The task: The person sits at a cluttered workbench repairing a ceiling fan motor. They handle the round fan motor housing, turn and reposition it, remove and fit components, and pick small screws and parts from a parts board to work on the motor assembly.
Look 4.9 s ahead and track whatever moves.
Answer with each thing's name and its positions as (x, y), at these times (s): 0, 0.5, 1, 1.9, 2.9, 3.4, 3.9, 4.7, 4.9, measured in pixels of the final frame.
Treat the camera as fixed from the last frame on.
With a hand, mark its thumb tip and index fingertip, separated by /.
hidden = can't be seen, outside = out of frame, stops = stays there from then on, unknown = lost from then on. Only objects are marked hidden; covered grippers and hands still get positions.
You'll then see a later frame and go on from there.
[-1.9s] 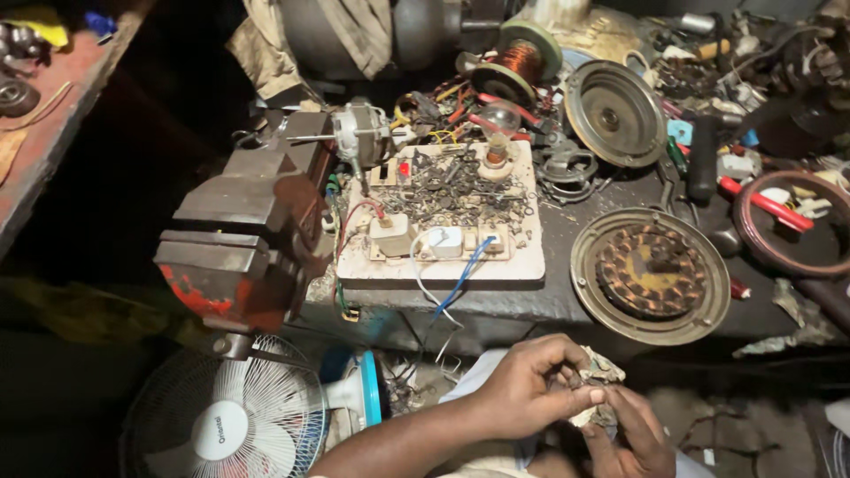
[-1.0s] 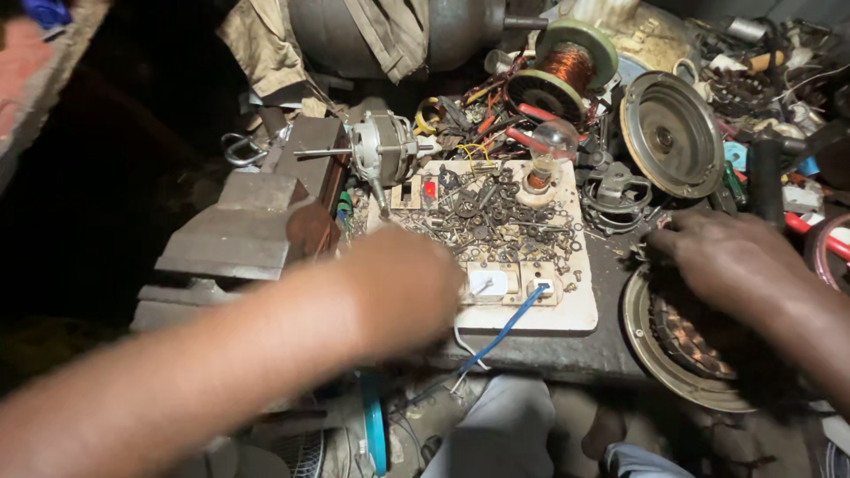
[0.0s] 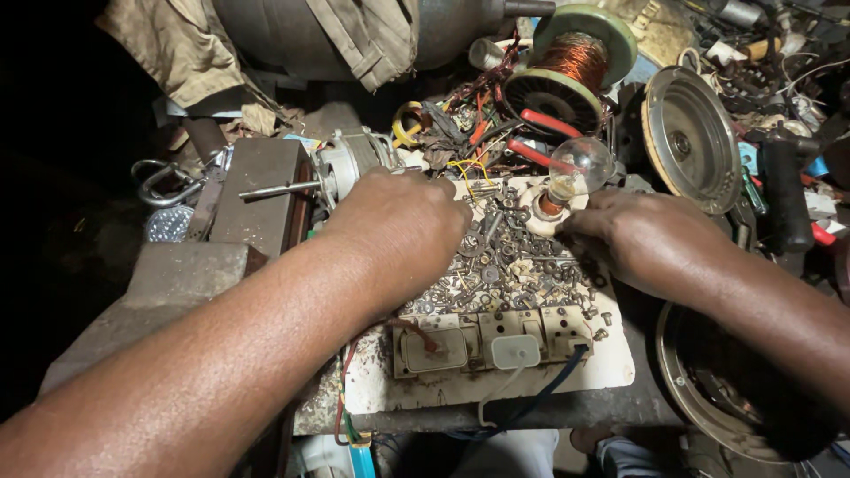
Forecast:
small metal screw: hidden hidden hidden hidden hidden (804, 388) (678, 372) (573, 272) (618, 345)
left hand: (437, 234)/(439, 233) (432, 222)/(434, 221) (437, 222)/(435, 225) (414, 238)/(429, 201) (404, 234)/(421, 191) (427, 244)/(436, 208) (405, 239)/(394, 228) (431, 248)/(453, 237) (464, 262)/(491, 245)
right hand: (580, 253)/(556, 223) (550, 283)/(533, 261) (565, 283)/(556, 252) outside (838, 448)/outside (816, 407)/(838, 392) (699, 389)/(713, 355) (588, 300)/(586, 264) (630, 383)/(627, 344)

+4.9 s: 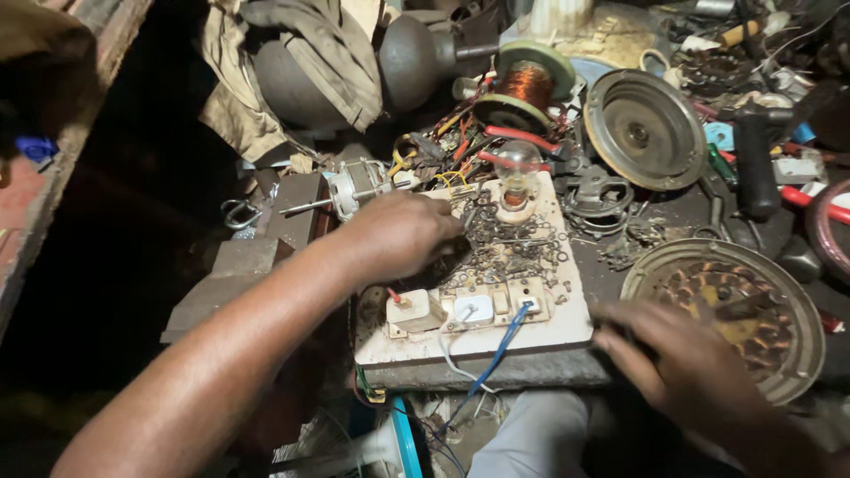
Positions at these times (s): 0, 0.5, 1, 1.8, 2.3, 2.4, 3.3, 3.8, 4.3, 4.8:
small metal screw: (594, 316) hidden hidden hidden hidden hidden hidden hidden (643, 336) (641, 337)
small metal screw: hidden hidden hidden hidden hidden hidden hidden hidden (827, 394) (806, 374)
left hand: (443, 251)/(466, 237) (671, 409)/(668, 360) (638, 388)/(637, 370) (635, 374)/(646, 348) (630, 363)/(644, 336) (630, 364)/(645, 342) (630, 375)/(651, 359) (627, 375)/(651, 348) (619, 363)/(646, 337) (617, 364)/(643, 339)
right hand: (605, 348)/(603, 315) (726, 401)/(738, 381) (727, 377)/(720, 365) (725, 392)/(694, 390) (710, 366)/(727, 352) (671, 347)/(680, 326) (462, 260)/(460, 248) (760, 353)/(760, 329) (849, 416)/outside (825, 389)/(818, 366)

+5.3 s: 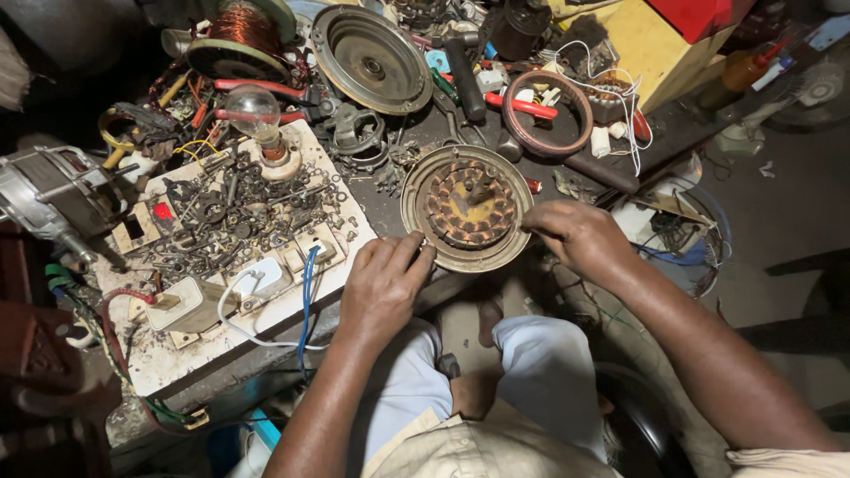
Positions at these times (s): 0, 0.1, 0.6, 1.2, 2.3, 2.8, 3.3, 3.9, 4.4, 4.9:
right hand: (542, 239)/(525, 221) (541, 237)/(525, 221) (522, 234)/(537, 219) (521, 229)/(519, 214) (513, 235)/(516, 215) (513, 239)/(514, 224) (514, 239)/(518, 225) (519, 239)/(517, 223) (519, 238)/(520, 225) (519, 229)/(518, 218)

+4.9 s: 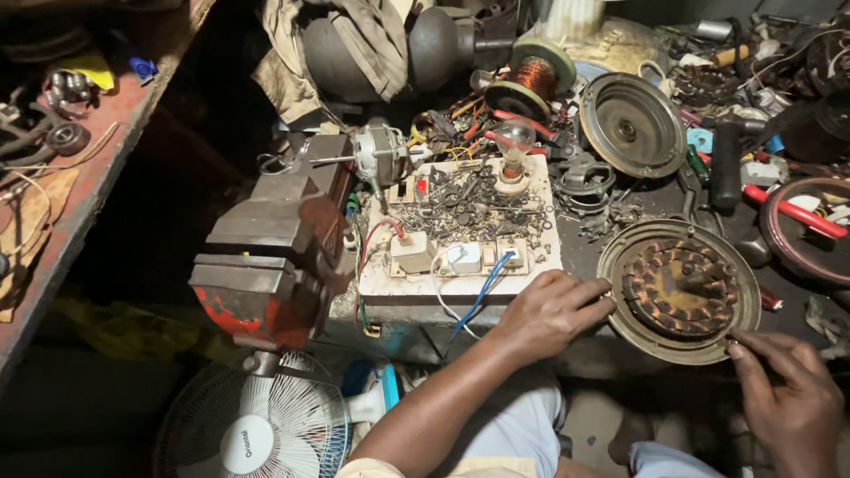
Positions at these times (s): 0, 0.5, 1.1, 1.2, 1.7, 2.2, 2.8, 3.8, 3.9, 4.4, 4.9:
round fan motor housing with copper-wound stator: (679, 291) (679, 289) (677, 286) (676, 286) (674, 297) (679, 285) (677, 290) (643, 247) (646, 245) (676, 275) (680, 290)
small metal screw: (729, 341) (731, 335) (723, 332) (720, 334) (717, 355) hidden hidden hidden hidden hidden hidden
small metal screw: hidden hidden hidden hidden hidden hidden hidden hidden hidden (495, 217) (800, 360)
left hand: (586, 317)/(609, 300) (586, 317)/(610, 299) (593, 317)/(612, 291) (599, 319)/(611, 293) (585, 329)/(607, 302) (592, 328)/(609, 310) (588, 330)/(608, 312) (599, 337)/(609, 318) (597, 339)/(607, 320) (606, 341)/(615, 325) (585, 328)/(617, 306)
right hand: (738, 351)/(743, 339) (737, 343)/(743, 336) (724, 337)/(732, 328) (723, 338)/(731, 329) (718, 364)/(726, 351) (710, 323)/(717, 309) (717, 334)/(726, 316) (447, 240)/(455, 240) (448, 239)/(452, 238) (508, 234)/(502, 211) (799, 377)/(814, 352)

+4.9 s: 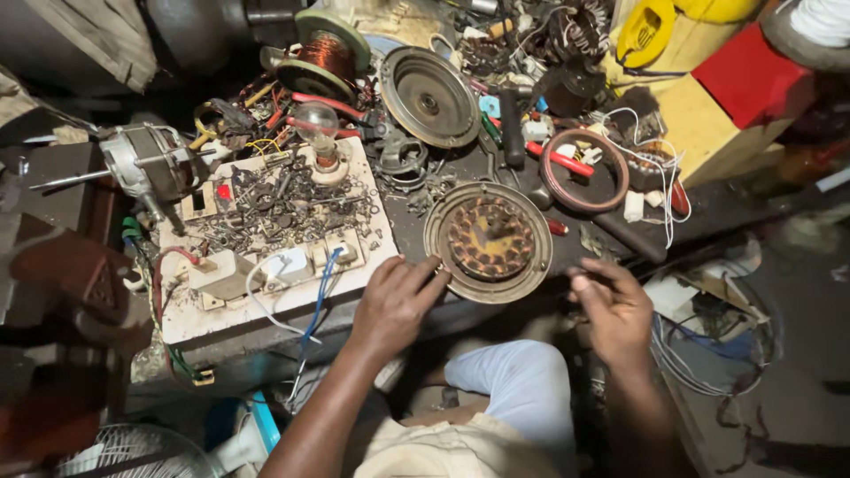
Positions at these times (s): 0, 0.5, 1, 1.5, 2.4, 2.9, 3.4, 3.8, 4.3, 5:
small metal screw: (575, 272) (537, 314) (517, 299) (507, 300) (502, 297) hidden hidden hidden hidden hidden
left hand: (422, 297)/(444, 269) (466, 306)/(470, 284) (470, 310)/(463, 286) stops
right hand: (577, 285)/(582, 263) (545, 326)/(542, 310) (523, 306)/(523, 295) (517, 305)/(513, 296) (513, 308)/(507, 297) (513, 309)/(507, 297) (509, 303)/(506, 290) stops

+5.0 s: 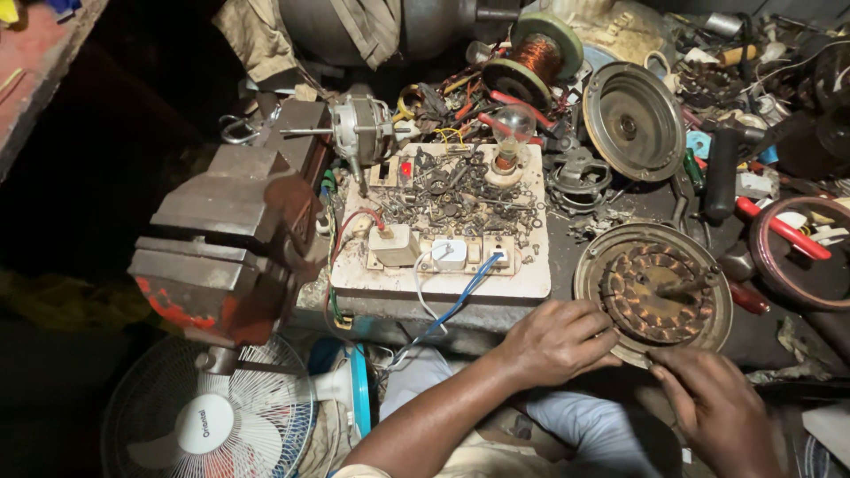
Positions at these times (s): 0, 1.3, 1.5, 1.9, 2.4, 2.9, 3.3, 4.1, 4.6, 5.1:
left hand: (615, 365)/(613, 334) (611, 357)/(610, 331) (610, 357)/(610, 331) (608, 358)/(614, 329) (606, 361)/(610, 331) (606, 361)/(610, 331) (607, 360)/(610, 331) (614, 264)/(606, 261) (617, 271)/(613, 256) (618, 275)/(627, 266)
right hand: (656, 371)/(661, 353) (643, 363)/(643, 345) (643, 364)/(643, 345) (645, 366)/(645, 350) (643, 369)/(644, 354) (646, 373)/(643, 350) (642, 369)/(646, 353) stops

